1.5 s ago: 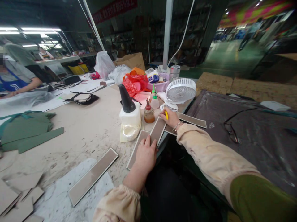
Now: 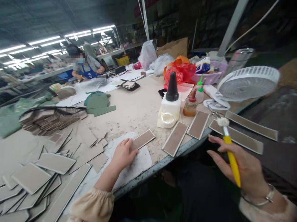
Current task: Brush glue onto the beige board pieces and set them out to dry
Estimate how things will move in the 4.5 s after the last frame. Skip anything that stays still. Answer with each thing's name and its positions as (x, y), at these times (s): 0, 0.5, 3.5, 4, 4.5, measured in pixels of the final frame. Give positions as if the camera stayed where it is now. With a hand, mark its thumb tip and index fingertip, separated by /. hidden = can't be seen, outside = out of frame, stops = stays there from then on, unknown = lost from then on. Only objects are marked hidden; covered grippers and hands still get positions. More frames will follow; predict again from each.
yellow-handled glue brush: (230, 151) (172, 159) (81, 159) (106, 118) (106, 115)
left hand: (136, 149)/(133, 139) (136, 152)/(132, 140) (86, 174)/(95, 177) (116, 175)/(118, 171) (112, 178)/(112, 173)
right hand: (210, 155)/(218, 152) (164, 161)/(162, 160) (82, 167)/(79, 166) (104, 123)/(104, 120) (103, 119)/(103, 115)

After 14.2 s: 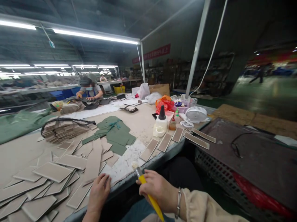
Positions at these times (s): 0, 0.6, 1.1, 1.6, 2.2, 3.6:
yellow-handled glue brush: (147, 189) (142, 149) (146, 129) (157, 128) (153, 133) (199, 151)
white-edged beige board piece: (149, 149) (149, 149) (149, 149) (149, 149) (150, 154) (184, 140)
left hand: (110, 179)/(109, 176) (110, 178)/(111, 176) (110, 178)/(110, 175) (115, 172)/(114, 170) (151, 150)/(148, 150) (188, 138)/(185, 140)
right hand: (144, 194)/(141, 195) (139, 150)/(138, 150) (141, 130)/(141, 129) (152, 128)/(152, 127) (150, 133)/(149, 132) (193, 151)/(193, 149)

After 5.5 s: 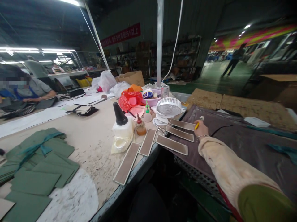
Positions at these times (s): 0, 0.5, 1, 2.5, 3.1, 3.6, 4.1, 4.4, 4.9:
yellow-handled glue brush: (198, 125) (200, 129) (135, 185) outside outside (44, 199) (48, 201) (51, 203) outside
right hand: (195, 126)/(195, 123) (194, 127)/(197, 126) (123, 186)/(125, 188) outside outside (20, 212)/(24, 203) unknown

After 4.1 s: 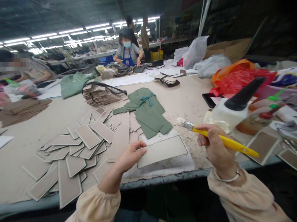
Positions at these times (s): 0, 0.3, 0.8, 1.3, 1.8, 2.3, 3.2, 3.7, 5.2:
yellow-handled glue brush: (192, 142) (189, 143) (162, 154) (168, 151) (184, 147) (159, 159) (192, 144) (188, 146) (182, 147)
white-edged beige board piece: (161, 151) (160, 158) (154, 158) (156, 158) (157, 157) (156, 156) (158, 157) stops
left hand: (147, 150)/(147, 149) (145, 154)/(146, 151) (139, 170)/(143, 172) (140, 171)/(141, 174) (140, 171)/(140, 174) (141, 170)/(141, 173) (140, 169)/(141, 173) (139, 170)/(139, 174) (130, 152)/(122, 142)

